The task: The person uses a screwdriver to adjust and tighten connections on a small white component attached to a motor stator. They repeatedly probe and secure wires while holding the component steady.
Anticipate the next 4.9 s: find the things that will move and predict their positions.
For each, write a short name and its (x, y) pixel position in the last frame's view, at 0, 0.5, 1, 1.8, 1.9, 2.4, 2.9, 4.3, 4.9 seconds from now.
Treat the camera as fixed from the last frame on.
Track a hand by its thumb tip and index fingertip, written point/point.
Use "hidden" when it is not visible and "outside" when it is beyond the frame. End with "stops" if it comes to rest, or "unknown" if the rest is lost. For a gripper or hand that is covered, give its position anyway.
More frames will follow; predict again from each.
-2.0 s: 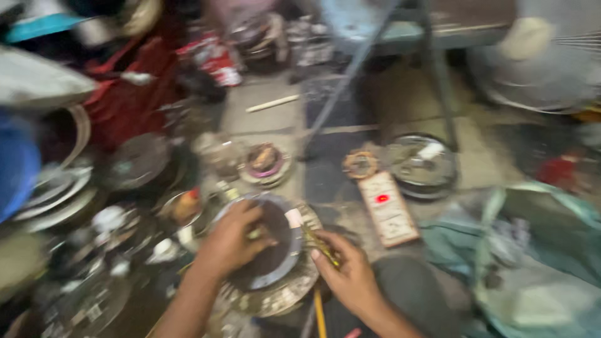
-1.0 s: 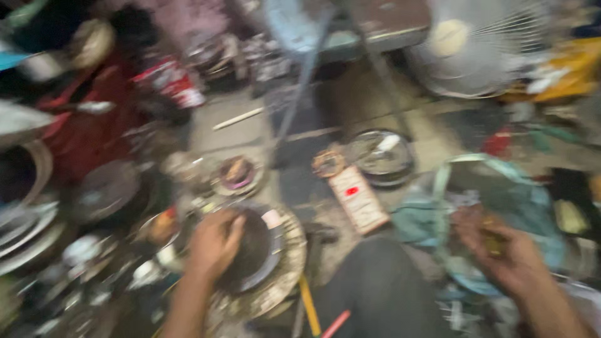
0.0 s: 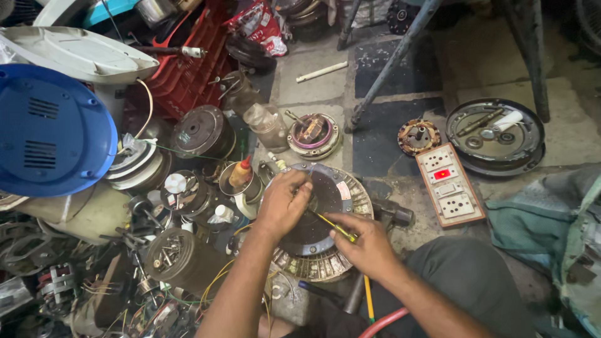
yellow-handled screwdriver: (336, 227) (335, 228) (328, 222) (329, 218) (331, 219) (330, 218) (335, 224) (343, 199) (340, 195)
left hand: (309, 186)/(307, 185) (309, 185)/(307, 185) (308, 186)/(307, 185) (311, 182)/(308, 181) (310, 185)/(308, 183) (311, 185)/(309, 184) (313, 189)/(312, 186) (315, 212)/(287, 167) (312, 226)/(273, 195)
right hand: (329, 230)/(323, 212) (334, 237)/(330, 218) (332, 225)/(325, 219) (332, 220)/(327, 217) (329, 224)/(332, 220) (331, 222)/(330, 221) (341, 222)/(337, 227) (326, 207)/(326, 197) (324, 202)/(328, 207)

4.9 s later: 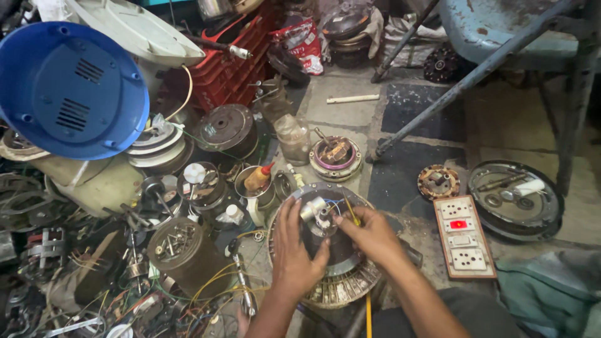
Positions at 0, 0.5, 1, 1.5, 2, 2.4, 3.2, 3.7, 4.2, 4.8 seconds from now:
yellow-handled screwdriver: (354, 216) (353, 216) (343, 252) (346, 245) (350, 253) (341, 241) (347, 245) (346, 245) (360, 217) (357, 216)
left hand: (325, 241)/(295, 202) (334, 243)/(330, 232) (328, 235)/(321, 187) (328, 229)/(317, 189) (327, 228)/(316, 189) (326, 228)/(315, 189) (328, 229)/(316, 191) (327, 230)/(316, 191) (321, 229)/(327, 187) (320, 228)/(326, 186)
right hand: (338, 219)/(340, 226) (337, 222)/(339, 226) (345, 262)/(343, 244) (347, 253)/(344, 235) (344, 255)/(343, 237) (341, 247)/(338, 235) (349, 244)/(343, 238) (342, 252)/(343, 242) (342, 221)/(343, 219) (338, 217)/(340, 216)

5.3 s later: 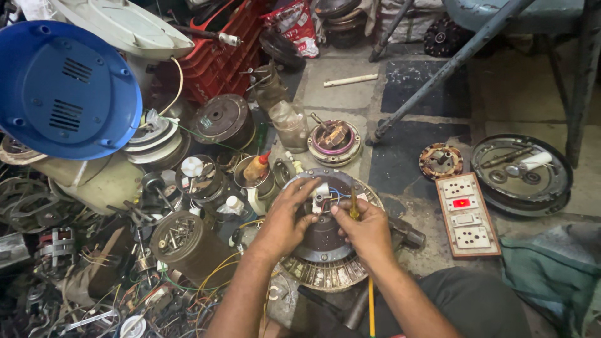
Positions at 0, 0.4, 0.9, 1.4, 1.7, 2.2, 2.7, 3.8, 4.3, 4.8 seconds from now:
left hand: (316, 221)/(320, 177) (316, 221)/(319, 178) (317, 221)/(317, 177) (316, 221)/(317, 176) (316, 221)/(317, 178) (317, 221)/(318, 177) (317, 221)/(318, 177) (331, 236)/(324, 235) (326, 235)/(324, 229) (314, 217)/(310, 175)
right hand: (334, 209)/(336, 207) (335, 208)/(338, 207) (330, 209)/(336, 205) (331, 209)/(337, 205) (331, 207)/(337, 204) (329, 208)/(337, 205) (330, 209)/(336, 206) (332, 220)/(333, 221) (332, 217)/(333, 214) (333, 208)/(336, 207)

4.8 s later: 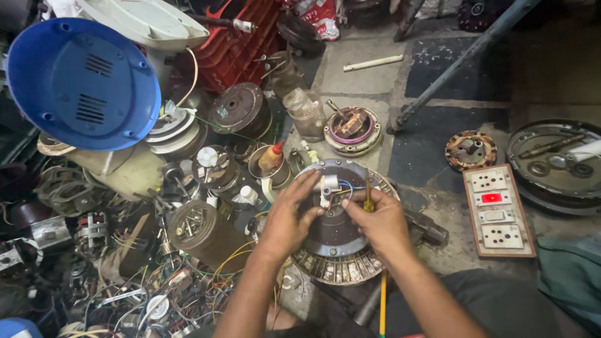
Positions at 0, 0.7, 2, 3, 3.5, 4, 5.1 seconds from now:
yellow-handled screwdriver: (368, 198) (366, 202) (359, 202) (357, 199) (360, 197) (360, 196) (357, 222)
left hand: (323, 213)/(319, 171) (323, 212)/(320, 171) (323, 214)/(316, 174) (326, 214)/(315, 176) (326, 216)/(316, 175) (324, 216)/(343, 180) (334, 227)/(340, 184)
right hand: (344, 203)/(348, 202) (342, 206)/(346, 204) (339, 206)/(342, 206) (340, 202)/(344, 211) (346, 205)/(346, 208) (343, 200)/(344, 205) (359, 241)/(358, 219)

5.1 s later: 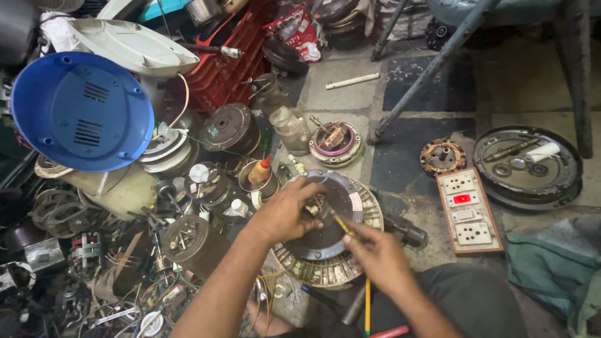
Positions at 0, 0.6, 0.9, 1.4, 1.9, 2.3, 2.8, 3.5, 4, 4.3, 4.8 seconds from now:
left hand: (320, 229)/(323, 189) (319, 224)/(315, 186) (318, 218)/(314, 185) (316, 215)/(314, 184) stops
right hand: (345, 242)/(343, 222) (337, 238)/(337, 221) (338, 237)/(338, 219) (340, 237)/(338, 219) (339, 238)/(337, 220) (337, 236)/(335, 219) (339, 237)/(336, 221) (340, 233)/(337, 221) (335, 232)/(336, 220) (334, 230)/(335, 222) (339, 230)/(336, 225)

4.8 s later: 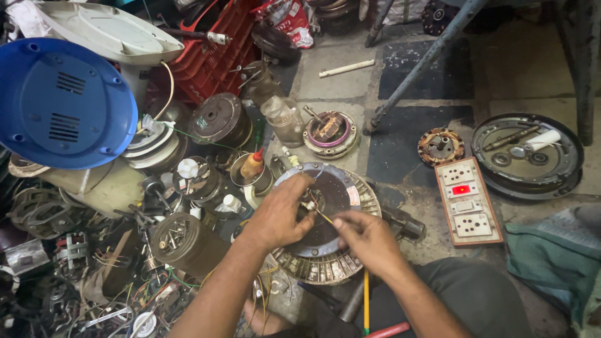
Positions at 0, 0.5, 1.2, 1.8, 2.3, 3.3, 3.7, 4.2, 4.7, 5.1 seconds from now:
yellow-handled screwdriver: (332, 223) (335, 227) (333, 223) (337, 193) (342, 191) (356, 196) (388, 197) (371, 231) (403, 236) (375, 186)
dark round fan motor with white connector: (316, 213) (317, 215) (318, 215) (318, 218) (317, 215) (310, 221) (316, 213) (312, 216) (331, 221) (332, 232)
left hand: (311, 215)/(312, 182) (311, 216)/(311, 182) (312, 217)/(312, 183) (314, 223)/(313, 169) (318, 220)/(297, 180) (336, 220)/(331, 217) (309, 213)/(301, 203) (314, 196)/(309, 183) (308, 166)/(317, 174) (316, 171)/(322, 169)
right hand: (338, 227)/(335, 223) (330, 234)/(331, 224) (331, 228)/(330, 223) (323, 200)/(323, 200) (324, 194)/(324, 193) (341, 204)/(342, 205) (366, 199)/(375, 193) (354, 223)/(357, 217) (394, 219)/(391, 211) (388, 198)/(388, 180)

